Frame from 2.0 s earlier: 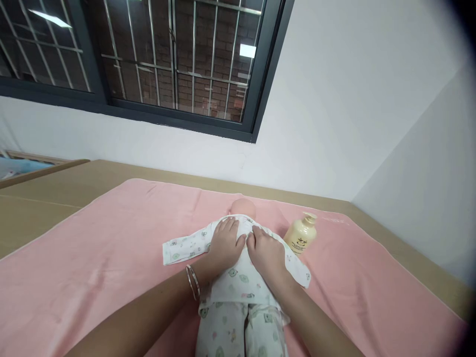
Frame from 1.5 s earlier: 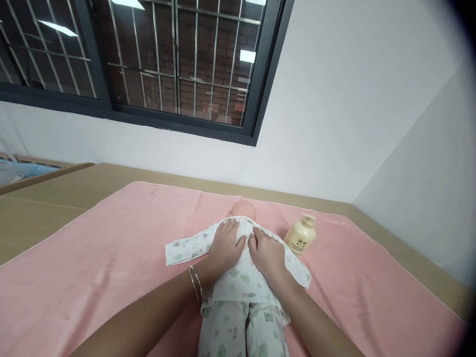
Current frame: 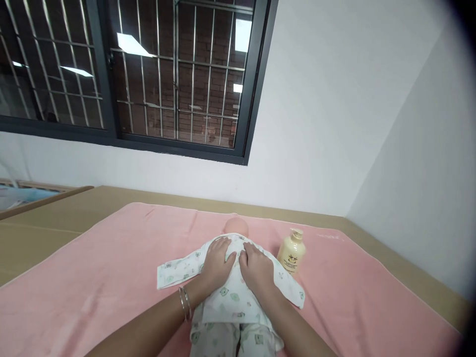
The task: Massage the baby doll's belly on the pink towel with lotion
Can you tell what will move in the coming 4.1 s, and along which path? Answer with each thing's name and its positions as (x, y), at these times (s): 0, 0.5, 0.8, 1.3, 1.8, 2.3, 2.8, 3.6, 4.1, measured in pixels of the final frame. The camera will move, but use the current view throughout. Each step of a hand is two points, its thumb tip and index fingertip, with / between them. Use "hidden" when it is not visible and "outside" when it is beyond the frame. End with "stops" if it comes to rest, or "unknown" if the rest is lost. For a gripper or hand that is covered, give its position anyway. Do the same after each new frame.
left hand: (232, 251)/(232, 240) (232, 254)/(235, 251) (230, 252)/(231, 241) (231, 254)/(234, 248) (230, 254)/(231, 246) (230, 253)/(232, 247) (230, 253)/(232, 247) (230, 254)/(233, 246) (232, 255)/(235, 244)

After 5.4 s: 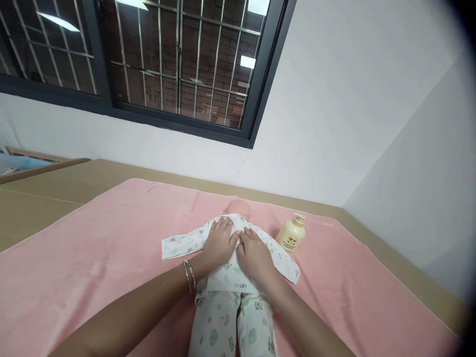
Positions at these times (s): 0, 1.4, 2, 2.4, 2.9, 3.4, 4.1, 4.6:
right hand: (242, 243)/(237, 232) (246, 234)/(243, 222) (246, 236)/(244, 226) (246, 235)/(244, 221) (242, 236)/(242, 224) (242, 236)/(242, 221) (241, 237)/(236, 226) (260, 228)/(257, 210)

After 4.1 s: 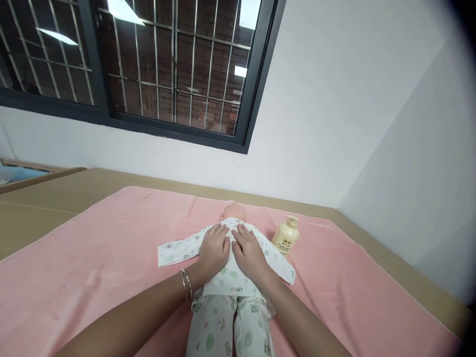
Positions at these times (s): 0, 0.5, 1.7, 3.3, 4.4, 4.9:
left hand: (226, 237)/(231, 229) (227, 236)/(230, 228) (270, 209)/(283, 218) unknown
right hand: (237, 241)/(231, 230) (254, 231)/(251, 214) (292, 224)/(291, 212) (243, 247)/(249, 218) (240, 239)/(239, 231) (239, 237)/(240, 225)

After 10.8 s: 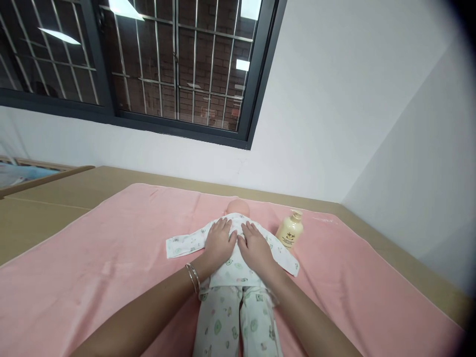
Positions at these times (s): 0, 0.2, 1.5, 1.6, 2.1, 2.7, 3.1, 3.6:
left hand: (235, 231)/(232, 221) (236, 233)/(237, 226) (234, 232)/(234, 221) (233, 232)/(233, 221) (231, 230)/(234, 221) (231, 230)/(233, 220) (232, 231)/(235, 222) (262, 216)/(263, 211)
right hand: (241, 234)/(243, 223) (244, 230)/(246, 218) (248, 230)/(249, 220) (248, 230)/(250, 218) (243, 237)/(243, 219) (239, 235)/(241, 220) (247, 233)/(248, 216) (305, 214)/(299, 201)

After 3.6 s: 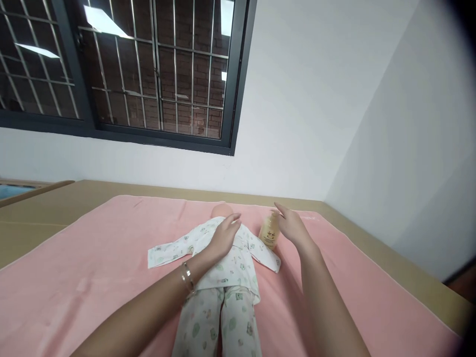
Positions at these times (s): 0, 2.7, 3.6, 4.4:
left hand: (238, 218)/(241, 213) (232, 243)/(238, 230) (211, 232)/(215, 225) (209, 236)/(216, 227)
right hand: (279, 213)/(275, 202) (220, 252)/(209, 236) (215, 246)/(211, 231) (218, 248)/(210, 234)

